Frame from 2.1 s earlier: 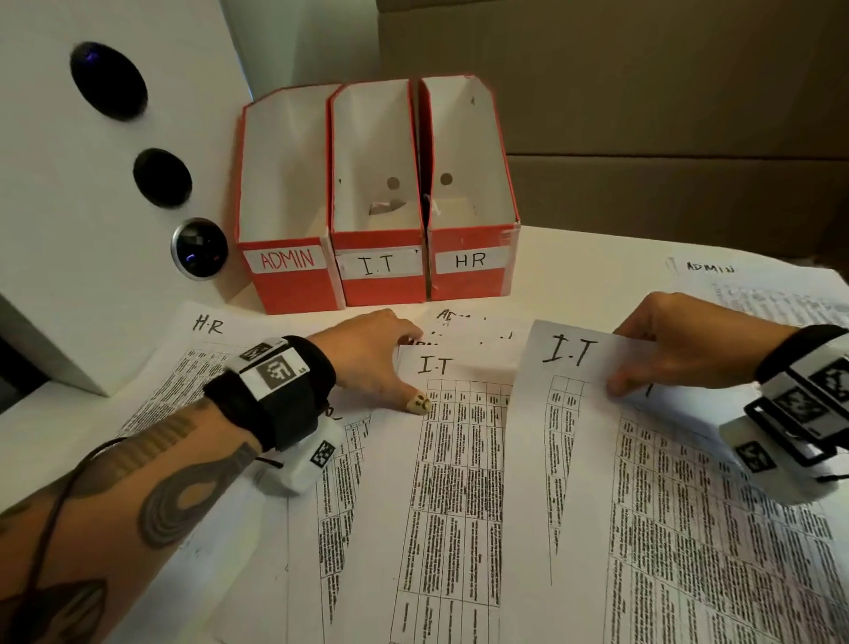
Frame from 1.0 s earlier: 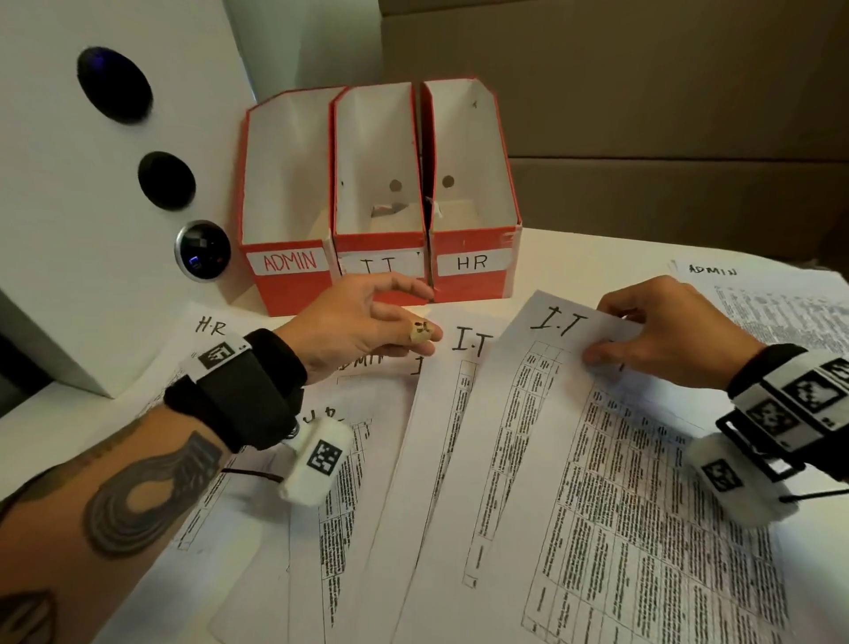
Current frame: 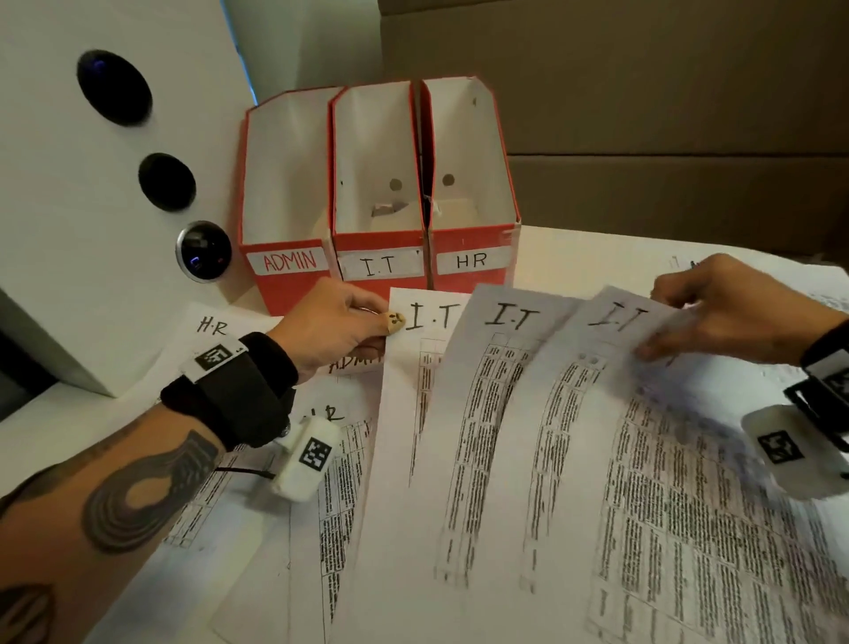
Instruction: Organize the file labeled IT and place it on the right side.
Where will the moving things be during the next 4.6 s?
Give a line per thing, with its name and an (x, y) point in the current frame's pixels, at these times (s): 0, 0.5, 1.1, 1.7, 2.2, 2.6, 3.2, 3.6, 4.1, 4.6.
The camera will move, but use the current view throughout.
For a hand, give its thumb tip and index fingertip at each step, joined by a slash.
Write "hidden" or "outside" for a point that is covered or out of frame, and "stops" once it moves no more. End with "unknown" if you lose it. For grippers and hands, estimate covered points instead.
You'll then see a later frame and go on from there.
stack of printed sheets labeled IT: (624, 478) (657, 475) (647, 490) (654, 491) (617, 492) (650, 496) (618, 498) (657, 495) (618, 499) (606, 441)
left hand: (403, 323)/(407, 323) (426, 356)/(424, 328) (406, 335)/(418, 336) (413, 396)/(410, 341) (441, 322)/(451, 314) (421, 374)/(411, 345) (444, 328)/(455, 316) (419, 365)/(415, 340) (429, 360)/(428, 333) (398, 302)/(395, 288)
right hand: (633, 356)/(651, 344) (651, 368)/(620, 325) (603, 373)/(581, 338) (641, 372)/(620, 351) (572, 367)/(542, 337) (624, 376)/(602, 323) (580, 372)/(548, 322) (639, 382)/(618, 318) (585, 378)/(566, 347) (646, 326)/(634, 261)

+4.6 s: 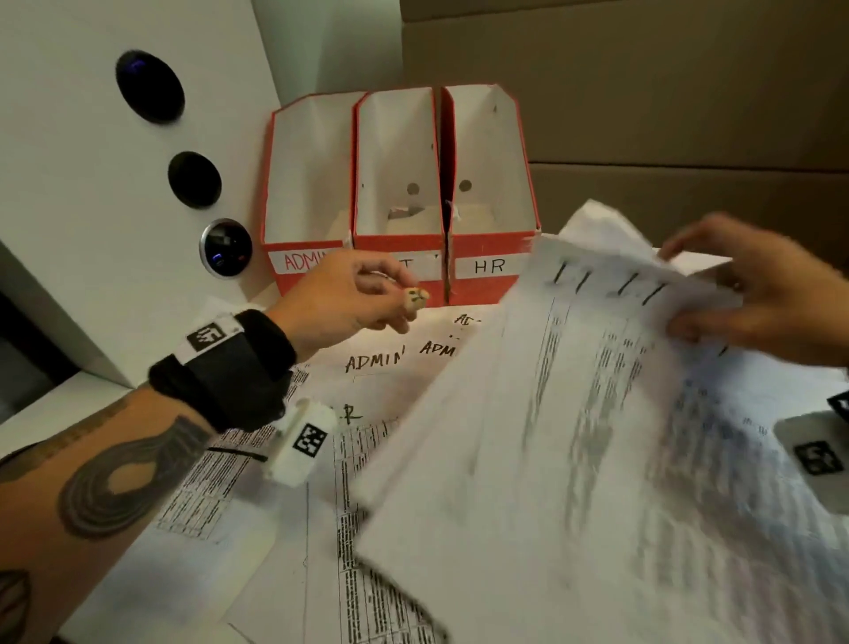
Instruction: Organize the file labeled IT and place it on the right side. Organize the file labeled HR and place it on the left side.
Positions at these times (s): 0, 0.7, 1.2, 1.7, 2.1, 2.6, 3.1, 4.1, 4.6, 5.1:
stack of printed sheets labeled IT: (624, 451) (494, 185) (479, 204) (511, 290) (507, 296) (510, 312) (521, 274) (672, 215) (618, 307) (617, 286)
left hand: (419, 304)/(415, 291) (341, 209)/(317, 172) (294, 103)/(270, 90) (369, 263)/(336, 224) (361, 254)/(330, 229) (377, 294)/(358, 255) (399, 249)/(321, 180) (491, 434)/(500, 335) (486, 442)/(486, 330) (377, 453)/(382, 383)
right hand: (668, 337)/(658, 271) (660, 217)/(663, 167) (713, 104)/(717, 51) (638, 281)/(637, 255) (638, 285)/(641, 245) (637, 297)/(632, 257) (627, 284)/(639, 232) (715, 244)/(742, 245) (678, 314)/(700, 288) (475, 426)/(461, 348)

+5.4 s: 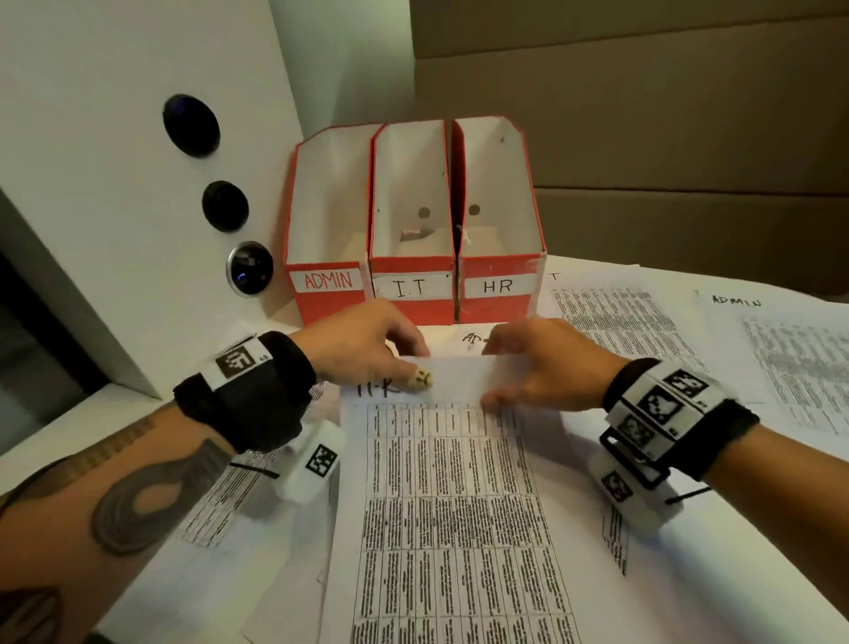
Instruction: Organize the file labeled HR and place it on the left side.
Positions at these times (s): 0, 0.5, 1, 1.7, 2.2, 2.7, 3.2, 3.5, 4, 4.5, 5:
stack of printed sheets labeled HR: (451, 511) (515, 493) (521, 493) (530, 478) (537, 479) (518, 472) (518, 471) (506, 467) (530, 475) (529, 442) (515, 419)
left hand: (429, 382)/(429, 379) (415, 392)/(426, 371) (396, 358)/(401, 349) (403, 357)/(405, 342) (406, 346)/(401, 332) (389, 332)/(390, 323) (399, 337)/(399, 318) (378, 328)/(376, 305) (453, 389)/(441, 322) (451, 372)/(425, 307) (435, 319)/(435, 299)
right hand: (478, 402)/(480, 363) (564, 377)/(572, 353) (634, 396)/(595, 363) (582, 338)/(581, 329) (565, 305)/(572, 327) (584, 328)/(587, 315) (578, 330)/(585, 316) (603, 348)/(607, 333) (605, 330)/(596, 327) (583, 383)/(598, 328) (585, 327)/(571, 322)

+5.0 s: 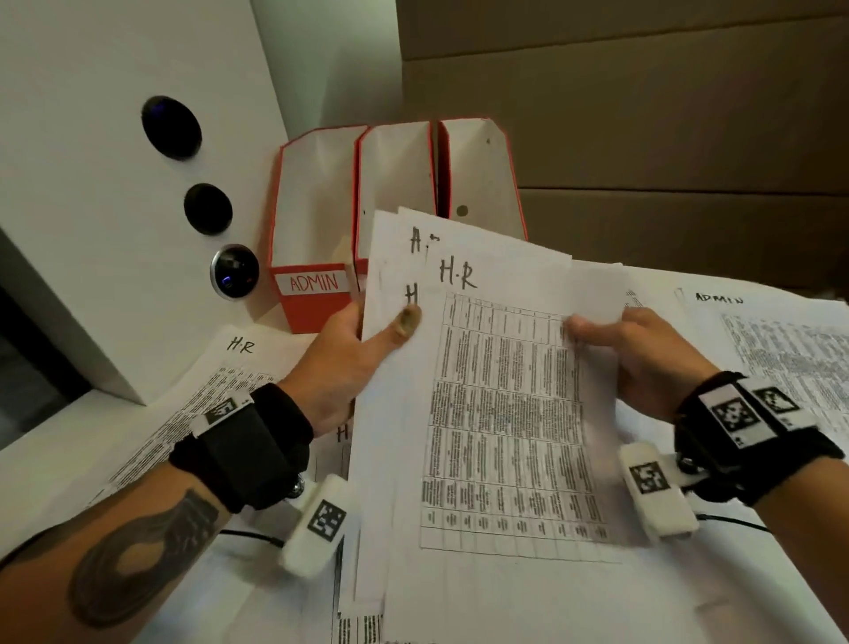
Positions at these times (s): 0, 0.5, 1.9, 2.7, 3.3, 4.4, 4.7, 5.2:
stack of printed sheets labeled HR: (497, 418) (455, 211) (427, 271) (188, 429) (199, 418) stops
stack of printed sheets labeled HR: (433, 540) (433, 540) (433, 540) (433, 540) (478, 500) (501, 445) (495, 436) (476, 423)
left hand: (417, 320)/(418, 299) (388, 134)/(364, 95) (409, 301)/(380, 273) (180, 433)/(152, 421) (302, 373)/(272, 353) (411, 350)/(418, 342) (405, 350)/(412, 332) (375, 347)/(383, 337)
right hand: (568, 326)/(555, 321) (573, 164)/(581, 113) (530, 271)/(530, 234) (482, 467)/(468, 371) (545, 372)/(533, 360) (599, 273)/(581, 308) (570, 308)/(572, 310) (566, 321)/(561, 303)

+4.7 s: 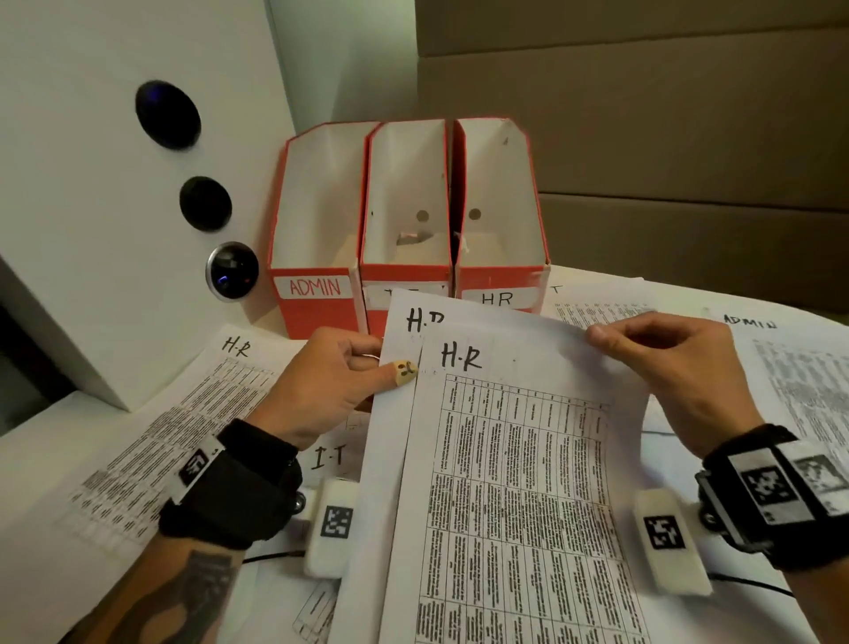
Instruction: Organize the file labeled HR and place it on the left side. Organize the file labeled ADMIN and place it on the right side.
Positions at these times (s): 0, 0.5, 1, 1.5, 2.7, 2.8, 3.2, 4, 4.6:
stack of printed sheets labeled HR: (511, 485) (489, 466) (479, 470) (485, 466) (178, 455) (181, 457) (127, 456) stops
stack of printed sheets labeled ADMIN: (449, 533) (449, 533) (449, 533) (449, 533) (449, 533) (449, 533) (449, 533) (427, 461) (463, 473)
left hand: (410, 370)/(419, 350) (377, 364)/(387, 353) (394, 369)/(410, 350) (413, 369)/(423, 346) (157, 422)/(116, 418) (160, 415)/(101, 404) (360, 395)/(313, 401) (361, 345)/(375, 351) (354, 342)/(370, 343)
right hand: (598, 333)/(597, 334) (591, 348)/(585, 325) (596, 340)/(589, 348) (567, 386)/(573, 321) (560, 486)/(561, 400) (556, 483)/(560, 400) (548, 456)/(556, 398) (615, 358)/(612, 344) (623, 370)/(620, 354)

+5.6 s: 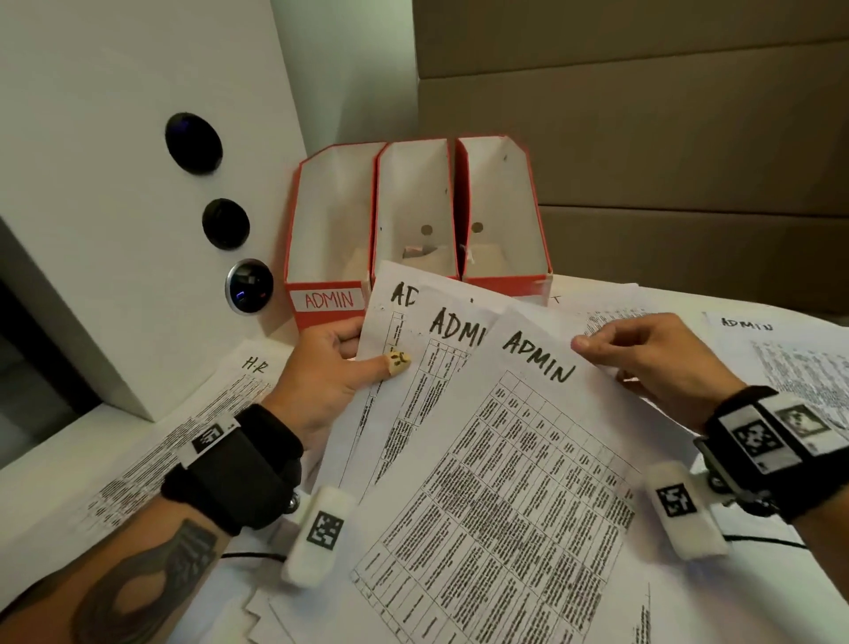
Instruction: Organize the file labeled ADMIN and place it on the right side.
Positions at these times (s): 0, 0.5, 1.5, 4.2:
stack of printed sheets labeled ADMIN: (484, 491) (480, 497) (475, 497) (834, 420)
left hand: (401, 365)/(397, 330) (399, 345)/(380, 279) (405, 352)/(420, 340) unknown
right hand: (572, 342)/(583, 362) (592, 365)/(588, 346) (578, 404)/(586, 344) unknown

